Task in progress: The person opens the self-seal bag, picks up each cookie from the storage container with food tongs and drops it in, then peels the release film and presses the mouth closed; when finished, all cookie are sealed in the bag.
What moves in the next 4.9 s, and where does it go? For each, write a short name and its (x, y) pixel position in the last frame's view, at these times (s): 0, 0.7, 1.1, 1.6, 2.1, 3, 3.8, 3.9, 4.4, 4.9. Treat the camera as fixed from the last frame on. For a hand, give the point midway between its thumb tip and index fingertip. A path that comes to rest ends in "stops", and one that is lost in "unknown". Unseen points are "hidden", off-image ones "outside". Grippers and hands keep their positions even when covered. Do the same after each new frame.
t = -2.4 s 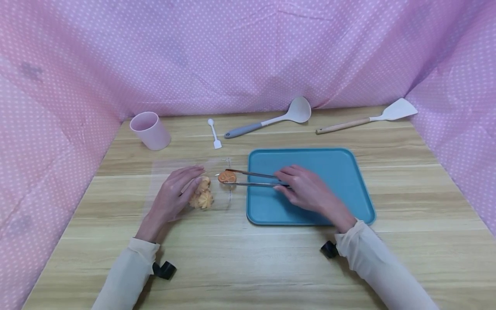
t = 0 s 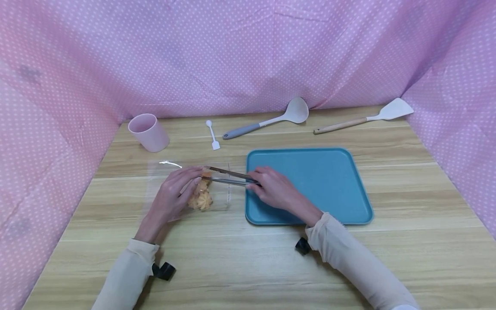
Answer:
metal food tongs: (238, 178) (266, 176) (287, 174) (318, 171) (349, 171) (389, 180) (391, 187) (392, 186) (391, 187) (402, 199)
right hand: (244, 183) (273, 182) (297, 180) (329, 181) (360, 183) (401, 192) (402, 197) (401, 197) (404, 196) (399, 189)

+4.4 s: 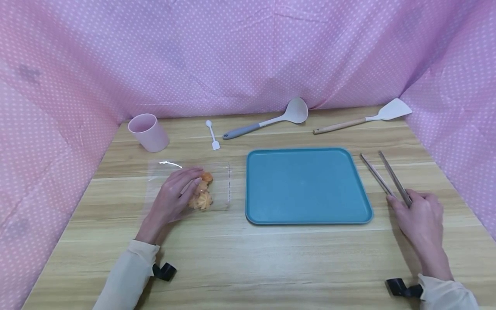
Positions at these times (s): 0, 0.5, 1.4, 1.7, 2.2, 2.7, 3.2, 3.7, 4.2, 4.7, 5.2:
metal food tongs: (391, 186) (408, 203) stops
clear self-seal bag: (192, 187) (193, 187) (192, 187) (192, 187) (193, 187) (195, 186) (195, 186) (195, 186) (203, 184) (214, 169) (227, 161)
round orange-brown cookie: (207, 177) (207, 177) (207, 177) (207, 177) (207, 177) (207, 177) (207, 177) (207, 177) (204, 176) (199, 182) (202, 186)
left hand: (197, 179) (198, 179) (198, 179) (198, 179) (198, 179) (200, 166) (215, 156) (216, 160) (204, 147) (183, 131) (189, 121)
right hand: (403, 196) (398, 189) (247, 204) (226, 208) (210, 211) (210, 210) (211, 210) (211, 210) (224, 198) (250, 172) (280, 157)

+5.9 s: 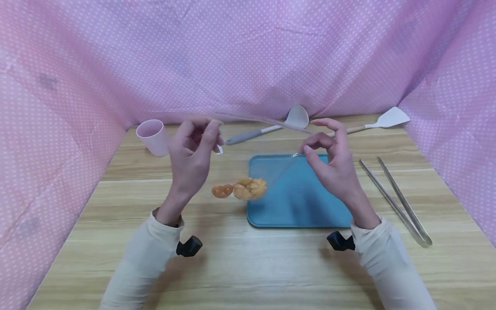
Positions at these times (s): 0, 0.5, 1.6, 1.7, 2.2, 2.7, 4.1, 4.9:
clear self-seal bag: (248, 160) (253, 165) (256, 173) (256, 174) (258, 174) (258, 172) (246, 163) (237, 162)
round orange-brown cookie: (222, 190) (219, 201) (229, 202) (229, 202) (231, 198) (232, 194) (213, 193) (204, 190)
thin clear release film strip: hidden hidden hidden hidden hidden (260, 132) (298, 134) (317, 138)
left hand: (214, 124) (227, 128) (246, 136) (247, 135) (250, 135) (253, 133) (216, 124) (201, 126)
right hand: (307, 135) (314, 127) (248, 128) (250, 128) (257, 123) (263, 118) (329, 118) (359, 126)

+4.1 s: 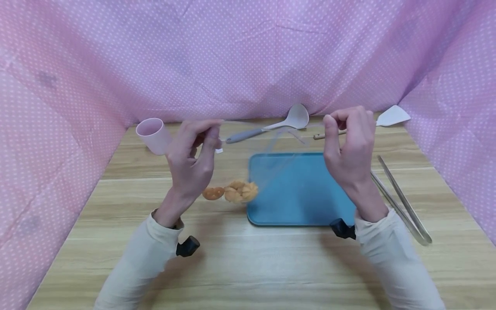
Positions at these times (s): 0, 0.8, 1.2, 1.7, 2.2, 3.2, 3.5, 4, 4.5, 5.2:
clear self-seal bag: (246, 162) (237, 161) (235, 163) (237, 164) (241, 164) (231, 164) stops
round orange-brown cookie: (213, 193) (205, 189) (203, 191) (207, 192) (212, 193) (204, 195) stops
thin clear release film strip: (298, 133) (318, 137) (325, 138) (334, 141) (344, 142) (387, 155) (405, 159) (411, 170) (390, 186) (407, 199)
left hand: (216, 124) (202, 126) (197, 127) (197, 128) (201, 128) (200, 126) (200, 127) (199, 128) (200, 129) (203, 130)
right hand: (330, 117) (360, 125) (374, 129) (386, 135) (400, 137) (424, 150) (441, 156) (448, 161) (416, 178) (433, 184)

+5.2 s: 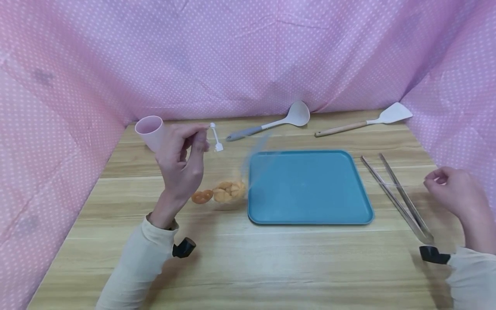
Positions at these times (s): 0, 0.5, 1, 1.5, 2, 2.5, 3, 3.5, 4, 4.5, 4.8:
clear self-seal bag: (229, 166) (229, 165) (230, 165) (228, 165) (228, 166) (230, 166) (239, 164) (245, 164) (259, 161) (266, 166) (270, 166)
round orange-brown cookie: (202, 196) (202, 195) (202, 196) (200, 196) (201, 195) (202, 195) (209, 194) (214, 195) (236, 187) (247, 193) (251, 189)
left hand: (202, 128) (202, 128) (202, 128) (201, 128) (201, 128) (203, 129) (213, 124) (220, 122) (209, 124) (213, 128) (214, 129)
right hand: (435, 183) (434, 185) (429, 187) (423, 190) (419, 188) (417, 177) (335, 168) (298, 150) (316, 143) (324, 137) (328, 135)

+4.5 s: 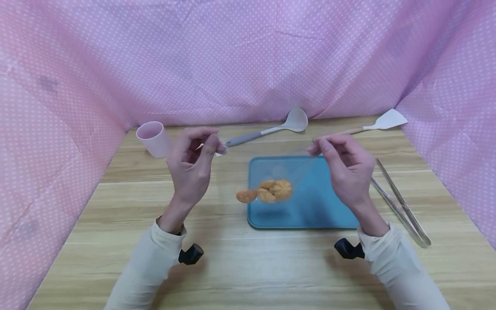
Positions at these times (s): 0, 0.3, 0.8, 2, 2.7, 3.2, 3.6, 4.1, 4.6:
clear self-seal bag: (265, 170) (268, 169) (271, 171) (271, 174) (260, 180) (263, 185) (266, 187) (263, 182) (260, 178)
round orange-brown cookie: (246, 195) (250, 192) (251, 197) (248, 198) (227, 206) (242, 203) (245, 207) (240, 203) (237, 200)
left hand: (214, 133) (215, 134) (215, 137) (222, 137) (248, 147) (256, 149) (257, 162) (244, 158) (230, 150)
right hand: (320, 142) (323, 140) (331, 144) (327, 149) (307, 139) (271, 171) (273, 173) (286, 171) (300, 169)

